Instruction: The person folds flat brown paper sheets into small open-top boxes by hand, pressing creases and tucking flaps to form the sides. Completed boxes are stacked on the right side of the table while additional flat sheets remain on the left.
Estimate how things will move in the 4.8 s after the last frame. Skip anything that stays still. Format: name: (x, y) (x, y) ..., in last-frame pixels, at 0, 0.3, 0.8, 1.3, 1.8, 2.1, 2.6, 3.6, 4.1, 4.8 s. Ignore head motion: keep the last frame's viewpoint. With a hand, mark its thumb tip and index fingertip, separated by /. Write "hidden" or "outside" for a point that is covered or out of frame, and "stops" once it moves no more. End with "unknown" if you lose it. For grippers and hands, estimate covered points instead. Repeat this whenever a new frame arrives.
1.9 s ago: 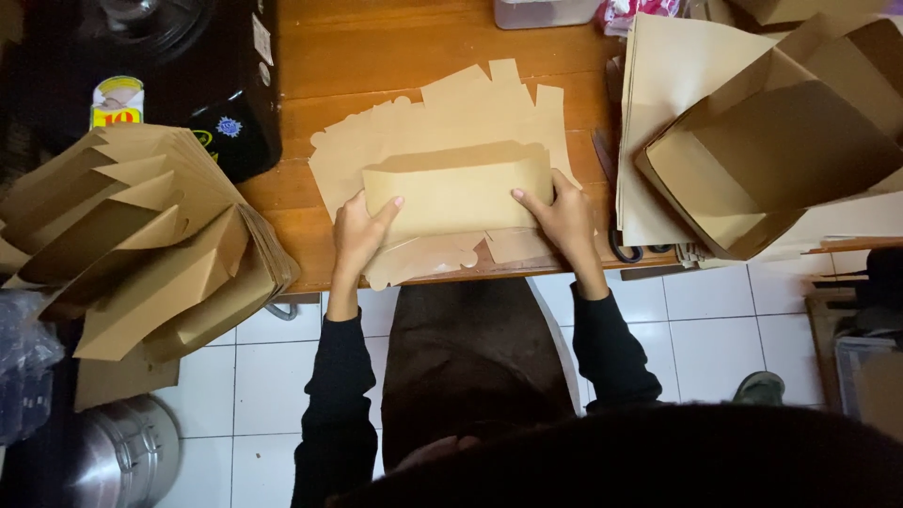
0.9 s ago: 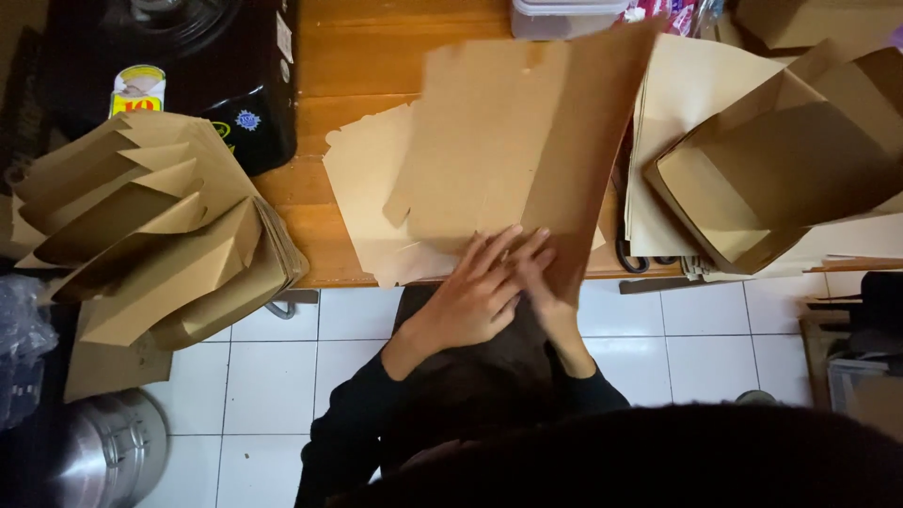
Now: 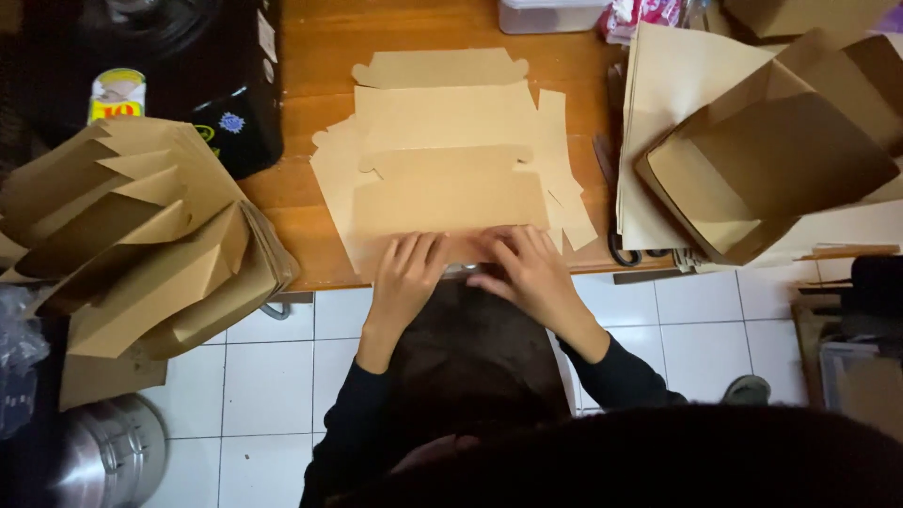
brown paper box blank: (446, 162) (456, 166) (460, 163) (468, 181) (466, 196) (463, 184) (459, 183) (443, 190) (440, 184) (444, 180)
left hand: (442, 257)/(448, 238) (445, 267)/(436, 262) (449, 250)/(441, 248) (431, 280)/(443, 218) (398, 257)/(405, 250) (405, 205)/(391, 205) (398, 197)/(381, 203) (502, 250)/(499, 253) (504, 231)/(487, 202) (455, 285)/(452, 229)
right hand: (472, 280)/(482, 245) (498, 268)/(499, 259) (488, 247)/(489, 237) (551, 261)/(560, 263) (543, 268)/(535, 233) (528, 223)/(546, 224) (519, 205)/(536, 195) (563, 248)/(556, 240) (542, 229)/(555, 229) (515, 226)/(520, 227)

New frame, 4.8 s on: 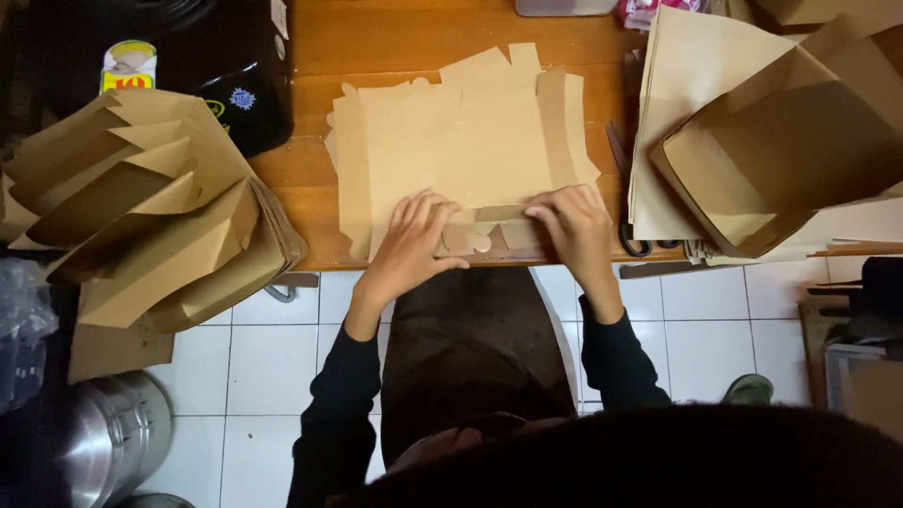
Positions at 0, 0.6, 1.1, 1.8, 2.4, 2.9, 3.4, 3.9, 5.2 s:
brown paper box blank: (454, 159) (467, 163) (494, 152) (501, 143) (496, 140) (497, 140) (492, 139) (492, 138) (475, 178)
left hand: (462, 268)/(461, 210) (483, 221)/(466, 193) (451, 276)/(439, 240) (448, 255)/(443, 232) (440, 208)/(410, 184) (425, 248)/(407, 200) (415, 243)/(407, 230) (401, 195)/(396, 177) (428, 237)/(415, 248)
right hand: (525, 209)/(530, 210) (542, 242)/(543, 218) (537, 216)/(543, 212) (475, 232)/(472, 220) (467, 204)/(478, 188) (463, 210)/(475, 173) (468, 222)/(469, 216) (465, 217)/(472, 216) (589, 248)/(671, 241)

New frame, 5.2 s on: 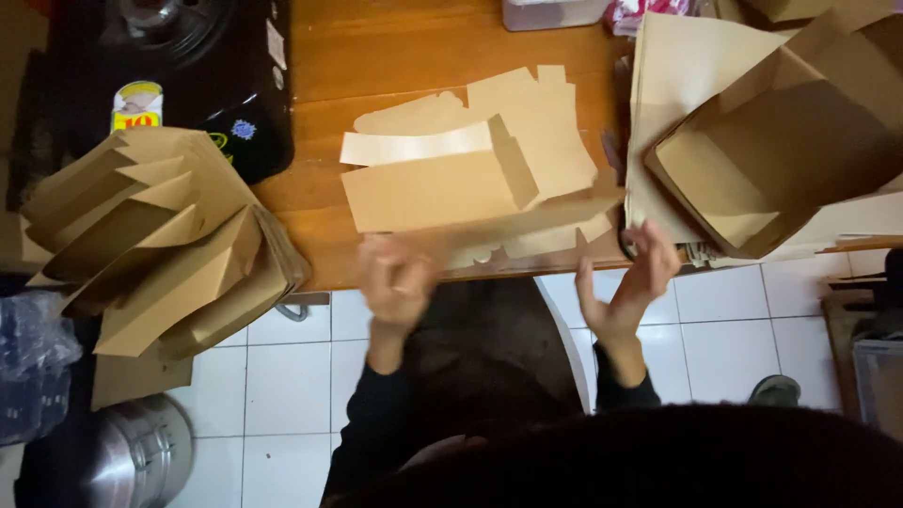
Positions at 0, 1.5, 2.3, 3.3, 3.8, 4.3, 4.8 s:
brown paper box blank: (466, 190) (449, 186) (454, 176) (472, 175) stops
left hand: (423, 250)/(410, 262) (503, 244)/(513, 238) (479, 280)/(458, 215) (439, 286)/(428, 238) (436, 254)/(429, 240) (396, 252)/(391, 231) (375, 244)/(365, 246)
right hand: (583, 253)/(661, 242) (546, 216)/(567, 196) (501, 234)/(503, 204) (533, 225)/(534, 202) (533, 226)/(533, 210) (434, 270)/(432, 238) (432, 269)/(429, 238)

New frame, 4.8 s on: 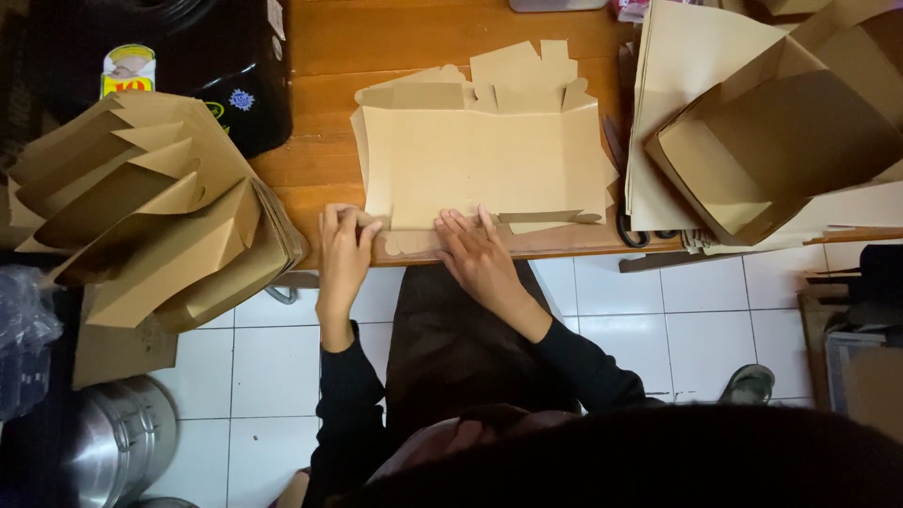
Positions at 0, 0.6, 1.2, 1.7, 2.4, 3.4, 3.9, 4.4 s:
brown paper box blank: (480, 155) (489, 157) (490, 152) (495, 151) (498, 136) stops
left hand: (379, 225)/(369, 227) (381, 227)/(377, 232) (462, 262)/(457, 263) (480, 241)/(469, 252) (476, 221)/(465, 233) (475, 224)/(466, 234) (467, 233)/(469, 235) (463, 231)/(469, 229)
right hand: (436, 252)/(435, 221) (446, 281)/(440, 274) (480, 248)/(478, 270) (500, 264)/(493, 273) (477, 238)/(479, 250) (473, 233)/(479, 248) (472, 236)/(473, 248) (469, 237)/(472, 235)

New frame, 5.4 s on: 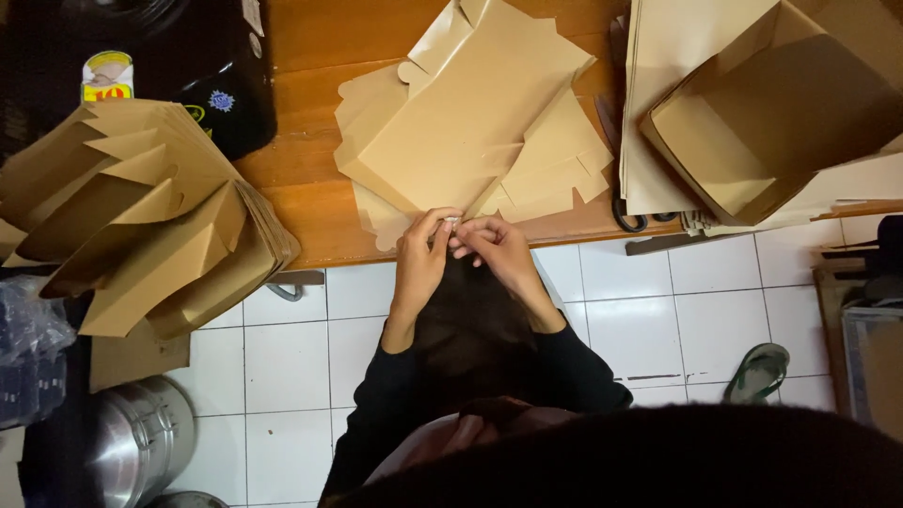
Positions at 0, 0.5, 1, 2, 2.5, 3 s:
brown paper box blank: (463, 116) (460, 118) (456, 118) (462, 110) (444, 166) (433, 171)
left hand: (449, 222)/(462, 212) (445, 220)/(462, 210) (457, 231)/(450, 229) (458, 217)/(444, 222) (506, 290)/(500, 262) (494, 285)/(491, 279)
right hand: (458, 233)/(458, 228) (456, 228)/(454, 225) (467, 225)/(465, 223) (482, 214)/(484, 199) (507, 239)/(517, 218) (561, 128)/(551, 119)

